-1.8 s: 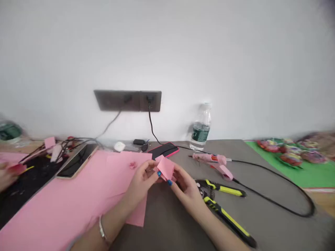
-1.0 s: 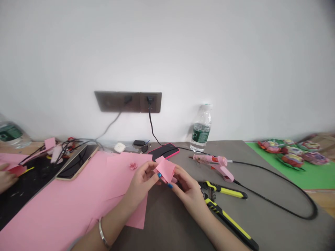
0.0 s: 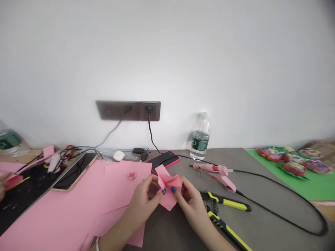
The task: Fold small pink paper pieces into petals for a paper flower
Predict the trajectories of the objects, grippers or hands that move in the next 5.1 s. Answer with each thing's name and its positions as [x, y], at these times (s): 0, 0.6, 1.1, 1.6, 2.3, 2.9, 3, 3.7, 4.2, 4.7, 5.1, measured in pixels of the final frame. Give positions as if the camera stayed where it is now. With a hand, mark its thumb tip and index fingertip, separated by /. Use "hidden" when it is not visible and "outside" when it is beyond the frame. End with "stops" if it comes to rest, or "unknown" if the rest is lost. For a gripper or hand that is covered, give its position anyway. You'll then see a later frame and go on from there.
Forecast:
folded pink paper square: [169, 190] [167, 184] [167, 186] [164, 195] [168, 203] [167, 197] [167, 197] [168, 193] [171, 190] [172, 190] [178, 187]
left hand: [165, 190]/[165, 185] [156, 177]/[157, 175] [163, 183]/[162, 183] [162, 188]/[163, 191] [167, 191]/[167, 194] [164, 187]/[163, 192] [164, 187]/[162, 193] [165, 188]/[163, 192] [163, 189]/[162, 198] [165, 189]/[157, 199] [154, 178]/[158, 187]
right hand: [172, 187]/[171, 190] [177, 183]/[176, 174] [177, 184]/[174, 178] [171, 192]/[174, 197] [170, 190]/[172, 195] [172, 190]/[171, 194] [172, 189]/[171, 192] [172, 187]/[174, 193] [178, 182]/[178, 187] [179, 184]/[178, 192] [185, 180]/[184, 187]

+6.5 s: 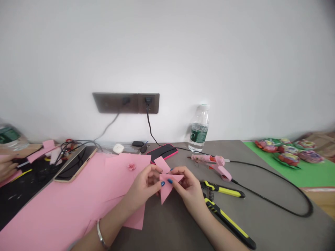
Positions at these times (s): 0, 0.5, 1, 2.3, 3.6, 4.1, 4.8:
folded pink paper square: [167, 186] [161, 177] [160, 178] [164, 182] [165, 187] [165, 186] [166, 179]
left hand: [165, 181]/[162, 175] [159, 169]/[157, 175] [159, 173]/[159, 172] [167, 186]/[170, 179] [169, 189]/[164, 187] [167, 188]/[164, 181] [165, 179]/[159, 170]
right hand: [170, 177]/[171, 174] [171, 179]/[164, 176] [171, 182]/[161, 181] [169, 177]/[174, 184] [168, 180]/[171, 188] stops

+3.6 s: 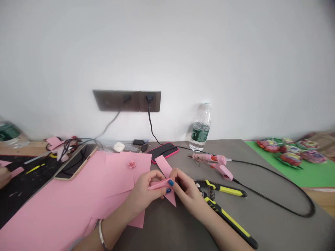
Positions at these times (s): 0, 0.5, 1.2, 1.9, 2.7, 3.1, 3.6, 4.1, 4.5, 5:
folded pink paper square: [166, 186] [166, 185] [167, 178] [170, 190] [164, 181] [164, 179] [169, 188] [166, 184] [165, 179] [164, 184]
left hand: [171, 188]/[165, 186] [168, 187]/[165, 179] [167, 178]/[160, 169] [171, 185]/[172, 191] [164, 172]/[162, 172] [165, 178]/[163, 172] [168, 182]/[167, 182] [164, 176]/[161, 177] [161, 175]/[159, 176] [165, 175]/[161, 177]
right hand: [169, 179]/[173, 187] [171, 178]/[174, 188] [171, 177]/[172, 188] [170, 180]/[167, 183] [173, 181]/[166, 186] [174, 179]/[165, 182] [174, 178]/[172, 182] [170, 176]/[169, 180] [172, 175]/[168, 173] [170, 175]/[168, 176]

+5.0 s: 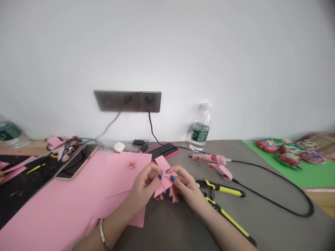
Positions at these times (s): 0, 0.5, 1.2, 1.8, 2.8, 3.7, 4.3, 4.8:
folded pink paper square: [164, 183] [168, 181] [167, 181] [170, 183] [169, 183] [167, 183] [169, 189] [165, 177]
left hand: [165, 175]/[161, 177] [163, 184]/[166, 186] [164, 177]/[162, 177] [165, 176]/[165, 179] [163, 176]/[161, 180] [163, 174]/[160, 178] [167, 179]/[162, 181] [159, 167]/[156, 167]
right hand: [170, 175]/[168, 176] [176, 173]/[173, 179] [172, 175]/[171, 177] [174, 174]/[174, 181] [175, 174]/[172, 175] [171, 176]/[173, 182] [169, 177]/[170, 182] [174, 171]/[174, 177]

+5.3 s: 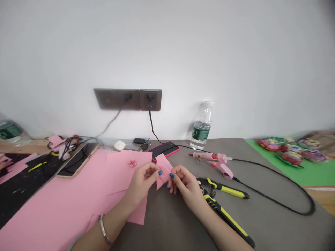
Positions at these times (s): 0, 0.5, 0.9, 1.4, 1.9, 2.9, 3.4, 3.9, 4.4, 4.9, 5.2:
small pink paper flower: [132, 163] [132, 163] [132, 163] [132, 163] [132, 163] [132, 163] [132, 163] [132, 163] [132, 163] [133, 160] [149, 166]
left hand: [161, 170]/[160, 174] [163, 171]/[161, 179] [164, 172]/[163, 167] [162, 172]/[160, 167] [161, 168]/[160, 167] [170, 179]/[173, 174] [166, 173]/[168, 171] [165, 174]/[164, 162] [165, 173]/[167, 172] [137, 161]/[136, 160] [154, 167]/[152, 165]
right hand: [171, 172]/[171, 177] [168, 176]/[168, 183] [174, 171]/[174, 176] [171, 174]/[171, 177] [165, 184]/[165, 168] [172, 176]/[172, 182] [171, 176]/[171, 171] [170, 178]/[170, 173] [171, 175]/[169, 175] [173, 178]/[167, 175] [153, 162]/[154, 162]

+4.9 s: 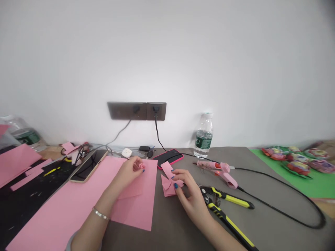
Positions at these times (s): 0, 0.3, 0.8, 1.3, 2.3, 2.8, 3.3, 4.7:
small pink paper flower: [141, 167] [156, 173] [160, 171] [160, 170] stops
left hand: [144, 168]/[143, 167] [160, 174]/[158, 172] [160, 169]/[159, 173] [159, 167]/[156, 172] [161, 170]/[158, 171] [163, 171]/[158, 169] [159, 170]/[157, 167] [160, 170]/[155, 168]
right hand: [179, 185]/[172, 182] [159, 169]/[160, 170] [164, 169]/[164, 173] [163, 172]/[164, 168] [165, 167]/[164, 171] [166, 168]/[165, 169] [164, 168]/[164, 170] [164, 169]/[165, 164]

